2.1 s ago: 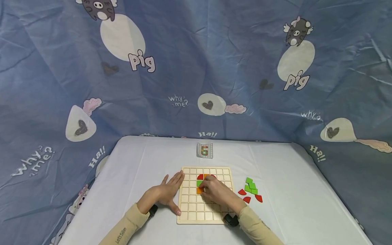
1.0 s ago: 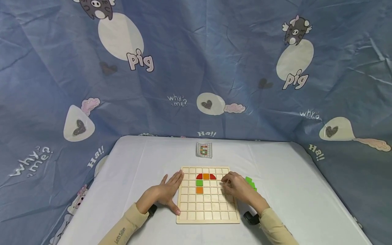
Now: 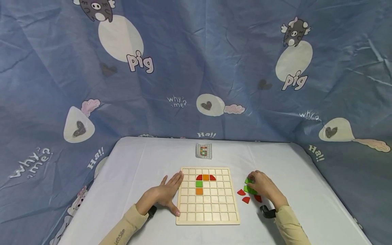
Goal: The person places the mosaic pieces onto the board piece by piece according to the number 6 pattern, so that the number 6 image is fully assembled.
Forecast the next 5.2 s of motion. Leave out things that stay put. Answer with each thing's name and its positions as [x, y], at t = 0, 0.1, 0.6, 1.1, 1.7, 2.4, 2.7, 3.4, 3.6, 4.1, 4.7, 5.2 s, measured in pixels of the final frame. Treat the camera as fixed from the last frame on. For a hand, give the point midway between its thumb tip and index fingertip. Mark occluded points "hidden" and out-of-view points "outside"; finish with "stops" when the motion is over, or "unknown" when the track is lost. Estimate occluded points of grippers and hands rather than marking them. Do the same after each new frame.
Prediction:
green square tile: [249, 181] [248, 181] [248, 181] [245, 176] [222, 183] [208, 190] stops
right hand: [244, 182] [244, 182] [245, 182] [240, 176] [219, 184] [205, 191] [203, 192] [202, 192] [202, 192] [206, 190] [233, 189] [234, 192]

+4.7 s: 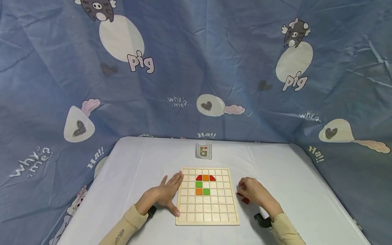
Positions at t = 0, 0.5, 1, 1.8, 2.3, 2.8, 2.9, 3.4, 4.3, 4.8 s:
red quarter-circle tile: [240, 193] [241, 190] [240, 185] [239, 186] [239, 184] [238, 182] [236, 181] [229, 183] [215, 191] [214, 192]
right hand: [233, 189] [234, 192] [236, 182] [234, 187] [235, 184] [232, 183] [230, 183] [222, 183] [210, 192] [209, 192]

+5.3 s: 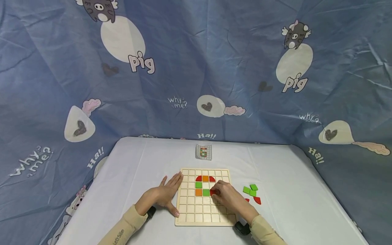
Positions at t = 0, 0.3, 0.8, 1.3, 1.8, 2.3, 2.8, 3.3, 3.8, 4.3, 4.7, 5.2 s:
green square tile: [254, 187] [254, 187] [254, 187] [254, 187] [254, 187] [254, 187] [254, 187] [253, 187] [252, 186] [252, 185] [251, 182] [244, 179]
right hand: [207, 193] [207, 193] [208, 192] [208, 192] [214, 190] [232, 184] [248, 181] [251, 187] [250, 187] [248, 186] [248, 184] [240, 180]

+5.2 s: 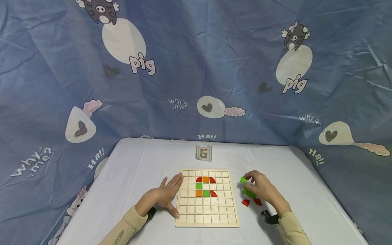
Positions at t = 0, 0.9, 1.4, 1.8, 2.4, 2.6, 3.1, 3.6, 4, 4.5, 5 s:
green square tile: [244, 180] [220, 194] [215, 200] stops
right hand: [240, 181] [217, 194] [212, 201] [211, 202] [211, 201] [213, 199] [233, 198] [253, 202] stops

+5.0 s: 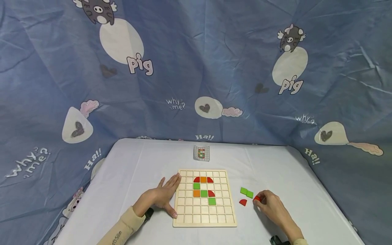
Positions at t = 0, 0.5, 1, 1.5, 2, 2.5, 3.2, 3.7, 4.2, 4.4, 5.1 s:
red quarter-circle tile: [257, 199] [255, 196] [237, 194] [219, 202] [213, 207] stops
right hand: [252, 200] [248, 197] [231, 196] [214, 203] [208, 208] [207, 209] [207, 209] [210, 207] [230, 197] [238, 196] [246, 196]

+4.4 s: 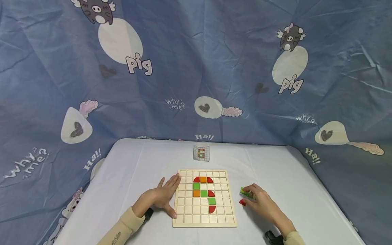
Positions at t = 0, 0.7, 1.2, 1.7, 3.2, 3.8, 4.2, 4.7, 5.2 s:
green square tile: [249, 195] [250, 194] [250, 194] [235, 194] [205, 208] stops
right hand: [238, 196] [246, 196] [246, 195] [232, 195] [201, 208] [201, 210] [201, 210] [218, 200] [237, 202]

